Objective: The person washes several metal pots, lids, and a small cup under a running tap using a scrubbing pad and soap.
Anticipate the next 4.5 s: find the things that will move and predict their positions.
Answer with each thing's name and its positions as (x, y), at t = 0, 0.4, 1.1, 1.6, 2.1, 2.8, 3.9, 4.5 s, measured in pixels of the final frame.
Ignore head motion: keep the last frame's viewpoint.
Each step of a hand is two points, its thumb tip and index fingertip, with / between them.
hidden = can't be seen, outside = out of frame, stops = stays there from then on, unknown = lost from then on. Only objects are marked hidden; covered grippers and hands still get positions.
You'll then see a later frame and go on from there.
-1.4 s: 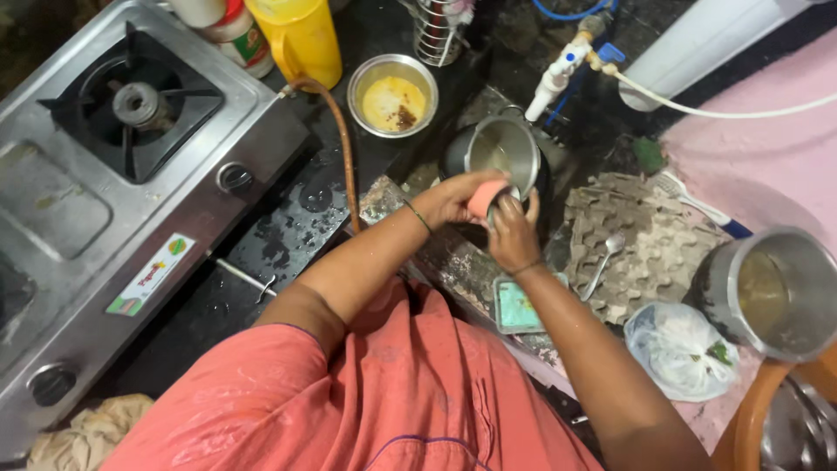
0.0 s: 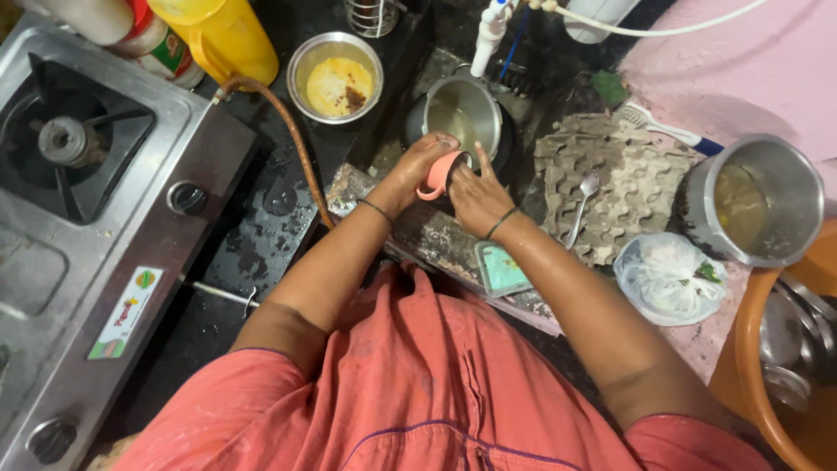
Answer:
small pink cup: (447, 173) (441, 172) (455, 166) (473, 195) (457, 170) (462, 166) (463, 124) (460, 123)
left hand: (447, 142)/(452, 141) (452, 140)/(458, 144) (446, 143)/(455, 148) (481, 170)/(479, 177) (456, 157)/(464, 159) (452, 139)/(460, 147) (449, 114)/(460, 105) (475, 117)/(451, 90)
right hand: (457, 206)/(450, 179) (444, 191)/(446, 181) (450, 184)/(451, 170) (490, 151)/(482, 159) (458, 193)/(464, 149) (492, 236)/(502, 224) (456, 64)/(454, 80) (467, 99)/(460, 91)

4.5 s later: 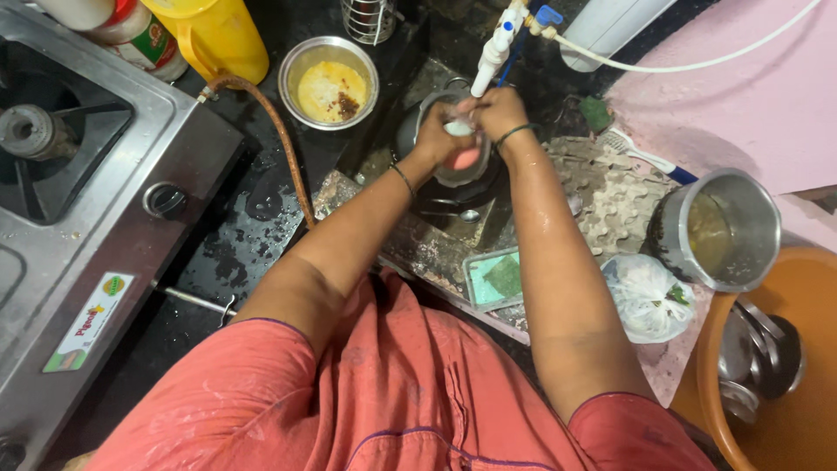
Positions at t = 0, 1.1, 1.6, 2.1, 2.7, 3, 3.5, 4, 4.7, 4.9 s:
small pink cup: (460, 141) (455, 145) (467, 132) (450, 124) (472, 132) (471, 166) (459, 129) (468, 144) (470, 127) (467, 138)
white tap handle with blue dot: (507, 26) (507, 26) (507, 26) (507, 26) (507, 26) (507, 26) (507, 26) (507, 26) (523, 40) (513, 37)
left hand: (475, 137)/(454, 108) (447, 131)/(450, 125) (463, 114)/(466, 108) (440, 113)/(446, 101) (466, 101)/(481, 125) (466, 131)/(484, 149) (432, 107)/(466, 111) (482, 167)/(462, 125) (488, 149)/(464, 104) (476, 164)/(463, 112)
right hand: (471, 119)/(465, 110) (466, 103)/(461, 109) (477, 107)/(472, 103) (463, 115)/(466, 114) (488, 140)/(481, 132) (463, 113)/(459, 125) (487, 109)/(482, 104) (474, 106)/(469, 115) (511, 49)/(531, 27) (530, 69)/(534, 57)

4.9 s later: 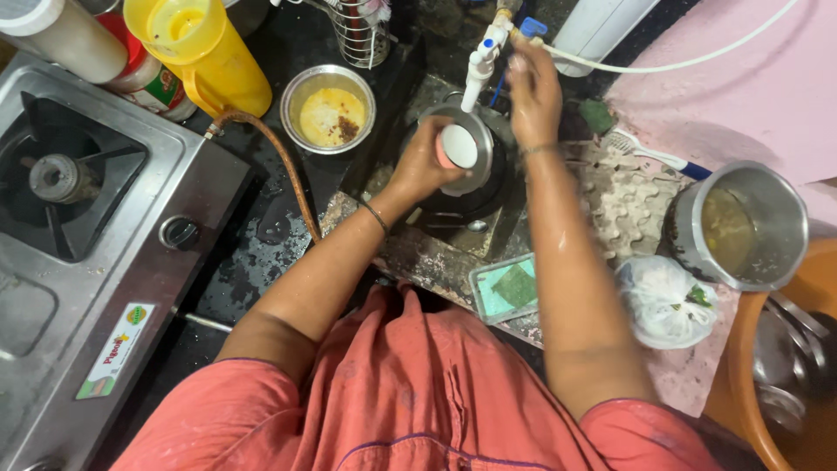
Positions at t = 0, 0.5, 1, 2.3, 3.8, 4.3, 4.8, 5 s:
small pink cup: (455, 148) (467, 167) (439, 165) (423, 197) (5, 315) outside (1, 357) (1, 357)
steel spoon: (579, 211) (579, 211) (579, 211) (579, 211) (579, 211) (579, 211) (579, 211) (544, 245)
white tap handle with blue dot: (489, 43) (489, 43) (496, 31) (431, 105) stops
left hand: (467, 172)/(449, 124) (462, 183)/(468, 149) (455, 189)/(431, 138) (447, 212)/(391, 163) (153, 382)/(155, 372) (141, 399)/(146, 386) (256, 314)/(264, 302) (332, 288)/(338, 279)
right hand: (506, 76)/(509, 64) (491, 136)/(488, 142) (502, 2)/(498, 1) (480, 187)/(468, 158) (52, 309)/(57, 282) (28, 337)/(19, 313) (409, 252)/(411, 249) (541, 253)/(547, 255)

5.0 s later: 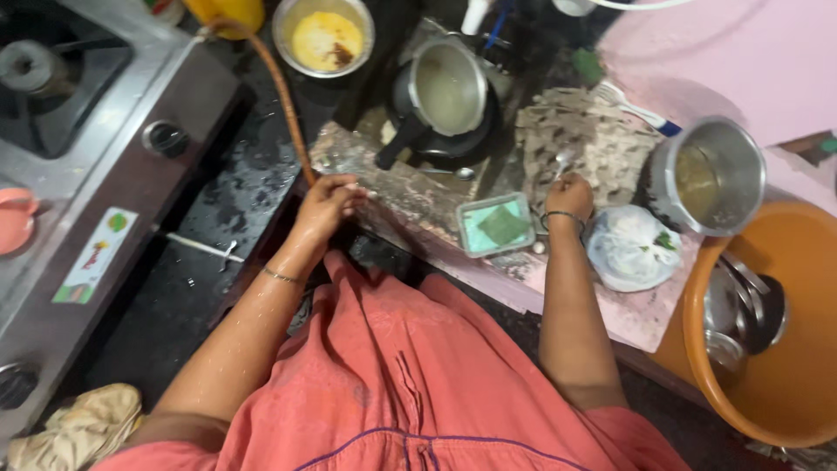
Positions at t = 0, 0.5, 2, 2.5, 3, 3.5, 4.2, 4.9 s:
steel spoon: (562, 166) (532, 145) (435, 73) (440, 109) (457, 86) stops
left hand: (350, 188)/(354, 181) (507, 163)/(504, 159) (440, 53)/(450, 63) (448, 67)/(453, 77) (455, 71)/(455, 74) (461, 66)/(465, 71) (462, 68)/(474, 64) (465, 76)/(474, 68)
right hand: (552, 178)/(557, 181) (526, 174)/(524, 174) outside (467, 69)/(472, 69) (459, 101)/(460, 101) (463, 100)/(463, 98) (464, 101)/(465, 96) (461, 107)/(460, 105)

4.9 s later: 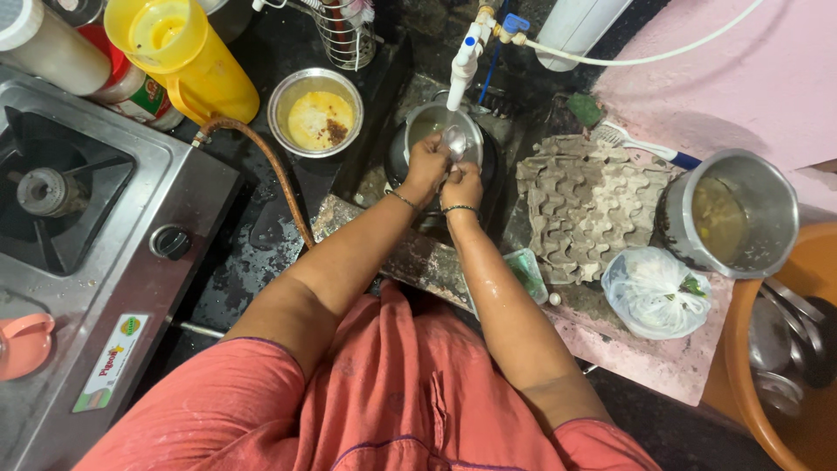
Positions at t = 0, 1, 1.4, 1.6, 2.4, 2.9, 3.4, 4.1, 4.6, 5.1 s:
steel spoon: (454, 148) (449, 147) (444, 123) (415, 119) (424, 95) (462, 133) (506, 178) hidden hidden hidden
white tap handle with blue dot: (469, 41) (469, 41) (469, 41) (469, 41) (469, 41) (356, 9) (406, 78) stops
left hand: (451, 144)/(459, 134) (448, 134)/(445, 138) (433, 108)/(439, 104) (393, 83)/(397, 71) (416, 88)/(413, 73) (401, 5)/(391, 6) (353, 62)/(339, 31) (597, 364)/(607, 357) (553, 303)/(556, 297) (448, 229)/(447, 225)
right hand: (455, 170)/(455, 169) (452, 166)/(449, 172) (445, 133)/(439, 144) (437, 137)/(430, 144) (436, 115)/(432, 123) (399, 154)/(401, 154) (528, 211)/(526, 201) (719, 398)/(724, 406) (742, 378)/(744, 381) (781, 345)/(781, 338)

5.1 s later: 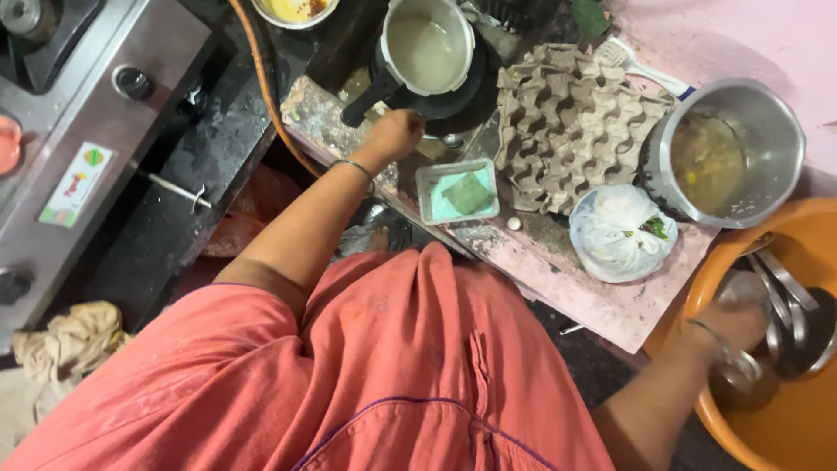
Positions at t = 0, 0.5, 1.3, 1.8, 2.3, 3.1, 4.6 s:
green scrubbing pad: (467, 192) (450, 207) (474, 210) (482, 196) (485, 185) (440, 155) hidden
small pressure cooker with black handle: (428, 46) (398, 42) (401, 41) (384, 18) (390, 17) (277, 63) (250, 53)
left hand: (422, 129)/(423, 125) (398, 94)/(384, 74) (391, 101)/(389, 102) (373, 112)/(369, 72) (366, 110)/(371, 74) (281, 151)/(289, 144) (277, 39)/outside
right hand: (762, 306)/(767, 298) (436, 213)/(453, 201) (480, 197)/(484, 200) (492, 184)/(495, 189) (498, 171)/(499, 176) (442, 152)/(446, 149) (277, 105)/(275, 96)

